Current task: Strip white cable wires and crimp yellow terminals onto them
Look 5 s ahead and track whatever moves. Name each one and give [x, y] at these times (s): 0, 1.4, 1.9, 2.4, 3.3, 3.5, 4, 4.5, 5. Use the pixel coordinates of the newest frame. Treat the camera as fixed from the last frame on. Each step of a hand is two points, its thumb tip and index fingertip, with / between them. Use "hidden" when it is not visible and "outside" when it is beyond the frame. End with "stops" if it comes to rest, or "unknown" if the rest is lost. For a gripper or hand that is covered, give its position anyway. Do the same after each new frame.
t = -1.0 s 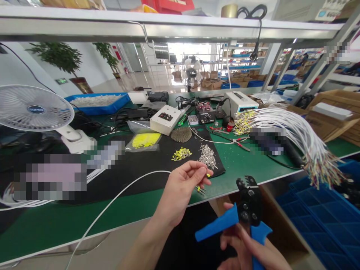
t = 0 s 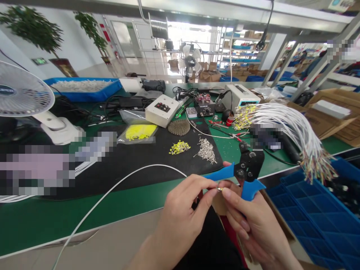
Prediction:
blue-handled crimping tool: [245, 175] [238, 223] [234, 218] [232, 214] [225, 192] [222, 192] [220, 189] stops
white cable with yellow terminals: [115, 186] [115, 186] [115, 186] [115, 186] [115, 186] [115, 186] [120, 177] [113, 183] [104, 190]
small yellow terminal: [220, 189] [219, 175] [222, 176] [216, 176] hidden hidden hidden hidden hidden
left hand: [213, 192]/[219, 190] [216, 176]/[218, 178] [219, 177]/[221, 179] [213, 177]/[213, 173] [183, 172]/[184, 170] [187, 171]/[190, 171] [190, 175]/[190, 181] stops
right hand: [226, 189]/[229, 166] outside/[218, 242] unknown

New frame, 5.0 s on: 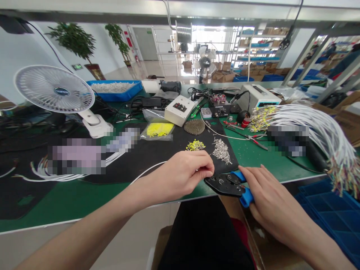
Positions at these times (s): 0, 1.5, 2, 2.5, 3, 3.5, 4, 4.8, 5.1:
blue-handled crimping tool: [237, 187] hidden hidden [265, 170] [266, 168] [249, 175] [259, 159] [235, 167] [230, 174]
white cable with yellow terminals: [138, 177] hidden hidden hidden [189, 232] [208, 200] [179, 215] [192, 158] [193, 155]
small yellow terminal: hidden hidden hidden [265, 146] [269, 136] [247, 142] [258, 115] [230, 139] [221, 148]

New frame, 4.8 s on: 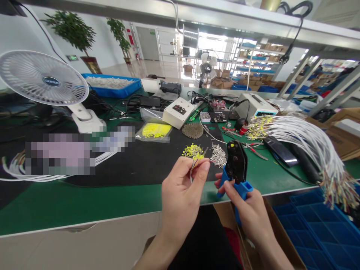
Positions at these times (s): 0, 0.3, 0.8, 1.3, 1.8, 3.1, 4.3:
blue-handled crimping tool: [236, 176] [230, 184] [229, 186] [224, 189] [213, 198] [212, 202] [227, 205]
white cable with yellow terminals: [194, 165] [196, 163] [194, 164] [193, 166] [182, 174] [177, 186] [188, 188]
small yellow terminal: [231, 147] [222, 155] [219, 157] [212, 161] hidden hidden hidden
left hand: [207, 165]/[208, 164] [210, 161]/[210, 160] [210, 162]/[210, 162] [206, 164]/[208, 165] [196, 174]/[195, 174] [193, 183]/[195, 185] [201, 188]/[203, 188]
right hand: [224, 183]/[220, 190] [218, 189]/[215, 186] [217, 191]/[215, 191] [216, 193]/[218, 199] [211, 202]/[213, 177] [215, 206]/[210, 189] [216, 207]/[212, 193]

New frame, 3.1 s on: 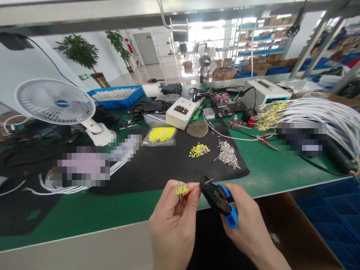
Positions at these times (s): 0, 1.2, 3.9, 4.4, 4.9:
blue-handled crimping tool: [224, 204] [238, 209] [259, 156] stops
white cable with yellow terminals: [182, 194] [192, 197] hidden hidden hidden
left hand: [198, 189]/[201, 191] [206, 196]/[209, 196] [152, 174]/[153, 168] [124, 168]/[124, 169] [149, 220]/[152, 220]

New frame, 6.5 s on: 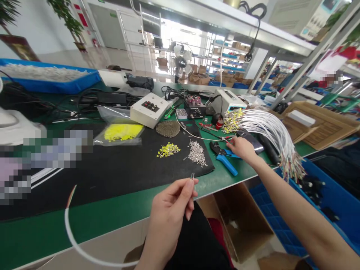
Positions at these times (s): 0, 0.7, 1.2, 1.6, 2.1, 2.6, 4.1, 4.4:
white cable with bare wire ends: [112, 265] [154, 249] [210, 225] [220, 226] [220, 223] [218, 224] [195, 227] [201, 228]
red-handled wire cutters: [228, 140] [257, 183] [276, 185] [284, 188] [284, 209] [280, 214] [268, 224] [271, 213]
left hand: [193, 183]/[196, 181] [233, 179]/[232, 188] [263, 192]/[263, 205] [275, 200]/[278, 213] [272, 196]/[275, 208] [271, 199]/[276, 204] [260, 205]/[260, 213] [261, 201]/[261, 210]
right hand: [229, 143]/[232, 143] [266, 182]/[257, 188] [269, 195]/[265, 198] [276, 198]/[273, 202] [286, 214]/[278, 208] [282, 221]/[272, 212] [266, 223]/[263, 226] [277, 218]/[264, 209]

